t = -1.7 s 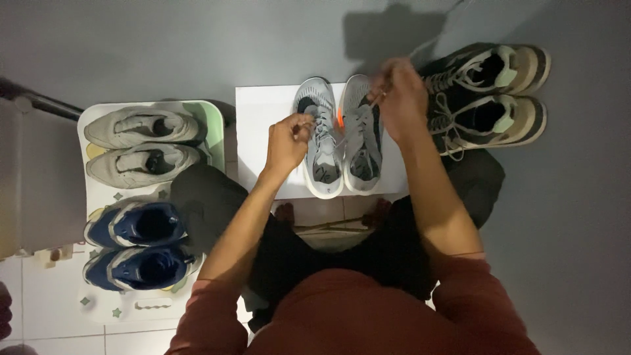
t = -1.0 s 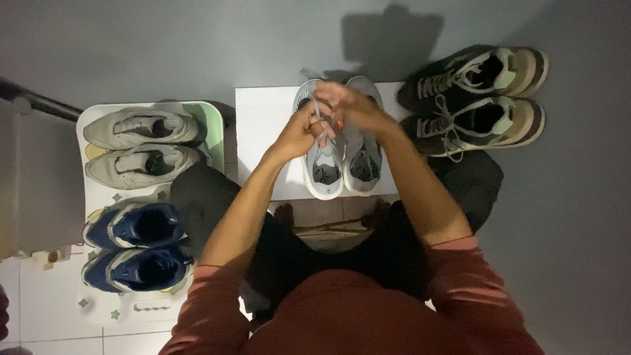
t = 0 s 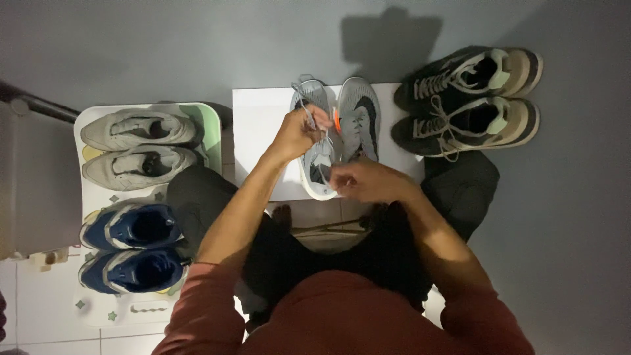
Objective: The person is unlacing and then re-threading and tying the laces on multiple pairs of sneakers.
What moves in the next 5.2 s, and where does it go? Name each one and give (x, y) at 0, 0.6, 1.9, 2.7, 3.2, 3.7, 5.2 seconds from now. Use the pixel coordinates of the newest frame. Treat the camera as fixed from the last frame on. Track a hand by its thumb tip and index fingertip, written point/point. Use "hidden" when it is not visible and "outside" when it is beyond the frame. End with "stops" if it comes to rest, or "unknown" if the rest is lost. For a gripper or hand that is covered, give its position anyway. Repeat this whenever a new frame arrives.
left hand: (326, 135)/(329, 122) (321, 128)/(326, 120) (297, 151)/(290, 142) (302, 148)/(301, 158) (290, 114)/(297, 130) (335, 114)/(330, 118) (323, 132)/(322, 123)
right hand: (336, 189)/(329, 187) (328, 121)/(313, 108) (355, 127)/(343, 117) (347, 101)/(347, 116) (337, 107)/(337, 112) (329, 118)/(333, 115) (323, 138)/(325, 133)

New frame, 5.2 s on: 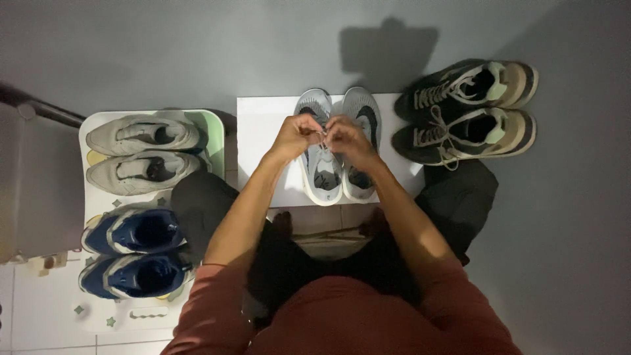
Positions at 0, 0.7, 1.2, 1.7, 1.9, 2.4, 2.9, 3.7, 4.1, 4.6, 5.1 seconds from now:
grey sneaker with black swoosh (left foot): (319, 148) (321, 147) (318, 147) (317, 145) (319, 144) (321, 147) (309, 146) (224, 199) (181, 226) (134, 175) (134, 175)
grey sneaker with black swoosh (right foot): (361, 144) (361, 144) (361, 144) (361, 144) (361, 144) (363, 140) (347, 136) (235, 169) (181, 185) (137, 134) (137, 134)
off-white sneaker (left foot): (142, 172) (142, 172) (142, 172) (142, 172) (142, 172) (142, 172) (137, 171) (163, 190) (288, 192) (310, 168) (306, 154)
off-white sneaker (right foot): (142, 135) (142, 135) (142, 135) (142, 135) (142, 135) (142, 135) (135, 132) (136, 88) (310, 130) (336, 128) (350, 141)
left hand: (326, 138)/(325, 130) (320, 143)/(322, 144) (311, 189)/(307, 190) (310, 168)/(310, 157) (329, 169)/(319, 169) (280, 138)/(281, 139) (174, 155)/(174, 153) (118, 187)/(134, 173) (325, 187)/(334, 191) (358, 183)/(358, 189) (333, 191)/(330, 192)
right hand: (326, 144)/(328, 140) (328, 126)/(325, 123) (340, 125)/(334, 125) (326, 169)/(318, 159) (321, 193)/(323, 189) (332, 176)/(353, 150) (331, 173)/(339, 136) (197, 167)/(196, 164) (215, 209)/(212, 202) (278, 276)/(265, 266) (352, 166)/(353, 153)

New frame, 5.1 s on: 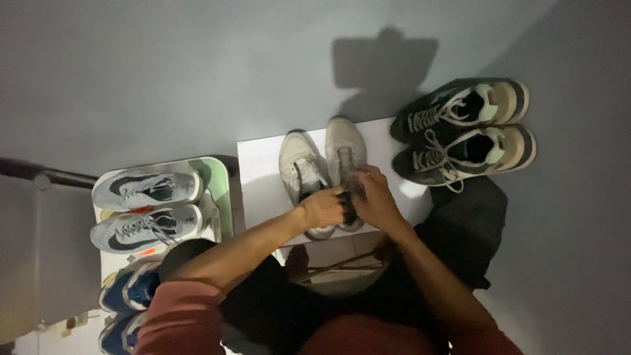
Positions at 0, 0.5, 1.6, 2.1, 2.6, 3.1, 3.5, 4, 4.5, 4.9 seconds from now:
loose grey shoelace: hidden hidden (304, 178) (320, 159) (324, 154) (318, 136) (310, 149) (318, 135) (328, 152) (360, 138)
left hand: (338, 214)/(335, 215) (304, 207)/(294, 169) (297, 174)/(302, 169) (290, 174)/(287, 146) (315, 159)/(317, 150) (277, 142)/(273, 133) (299, 142)/(289, 116) (290, 147)/(286, 124) (335, 153)/(339, 151) (326, 165)/(315, 148)
right hand: (352, 191)/(351, 178) (350, 187)/(348, 171) (306, 197)/(313, 194) (332, 158)/(340, 146) (334, 153)/(336, 141) (366, 131)/(362, 117) (339, 158)/(335, 139) (349, 128)/(350, 129) (333, 139)/(333, 136) (419, 56)/(419, 48)

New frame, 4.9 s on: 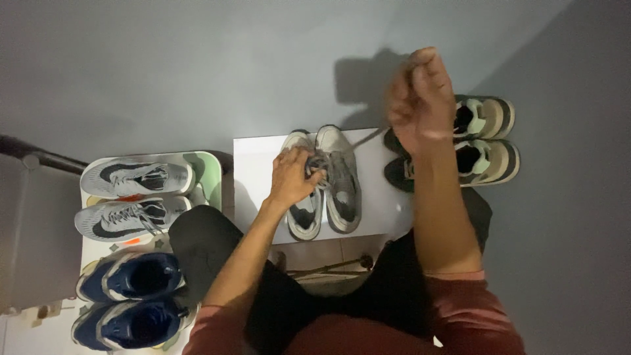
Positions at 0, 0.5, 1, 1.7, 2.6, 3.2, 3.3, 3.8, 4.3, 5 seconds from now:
loose grey shoelace: (360, 143) (327, 142) (327, 150) (327, 135) (416, 46) (335, 61) (340, 63) (333, 116) (336, 119) (326, 137)
left hand: (323, 172)/(313, 156) (320, 143)/(320, 148) (319, 143)/(316, 152) (318, 145)/(316, 150) (304, 167)/(309, 148) (346, 138)/(337, 136) (339, 133)/(350, 137) (312, 135)/(318, 145) (325, 132)/(326, 144) (306, 115)/(316, 111)
right hand: (419, 70)/(419, 63) (335, 129)/(333, 101) (341, 134)/(342, 141) (319, 153)/(327, 120) outside (398, 10)/(372, 7) outside/(383, 6) (345, 104)/(350, 95) (340, 107)/(340, 107) (333, 140)/(329, 128)

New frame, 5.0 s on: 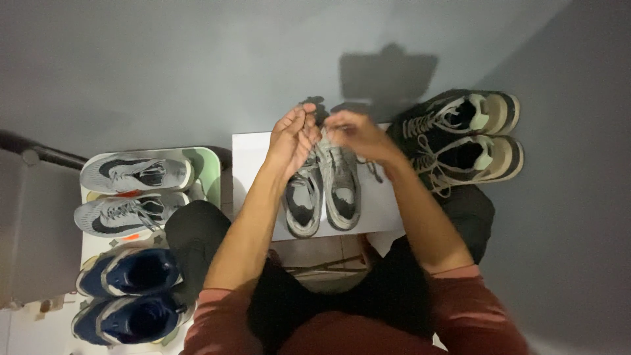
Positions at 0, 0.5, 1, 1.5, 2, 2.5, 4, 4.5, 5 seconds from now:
loose grey shoelace: (323, 133) (323, 132) (322, 124) (333, 126) (332, 126) (333, 126) (334, 129) stops
left hand: (302, 111)/(313, 106) (326, 134)/(329, 135) (307, 133)/(311, 131) (328, 137)/(325, 135) (319, 144)/(318, 143) (320, 157)/(320, 150) (334, 155)/(331, 159) (332, 157)/(328, 162) (330, 151)/(332, 157)
right hand: (330, 137)/(326, 124) (324, 150)/(322, 148) (345, 137)/(342, 137) (354, 148)/(347, 133) (346, 147)/(344, 146) (346, 147)/(348, 149) (342, 148)/(344, 148) (334, 169)/(336, 145) (350, 154)/(342, 146)

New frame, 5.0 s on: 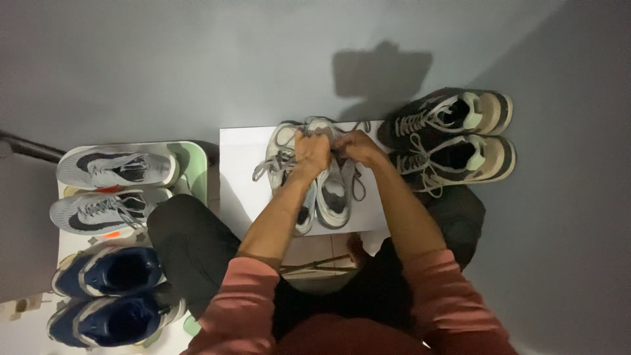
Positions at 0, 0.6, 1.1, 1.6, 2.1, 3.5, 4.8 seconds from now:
left hand: (322, 149)/(324, 154) (327, 158)/(328, 152) (327, 160)/(326, 135) (334, 168)/(326, 156) (313, 148)/(314, 143) (307, 152)/(306, 158) (310, 151)/(307, 155)
right hand: (342, 152)/(334, 144) (333, 160)/(328, 146) (333, 149)/(336, 151) (328, 170)/(334, 173) (336, 182)/(341, 172) (323, 158)/(320, 156) (325, 157)/(321, 150)

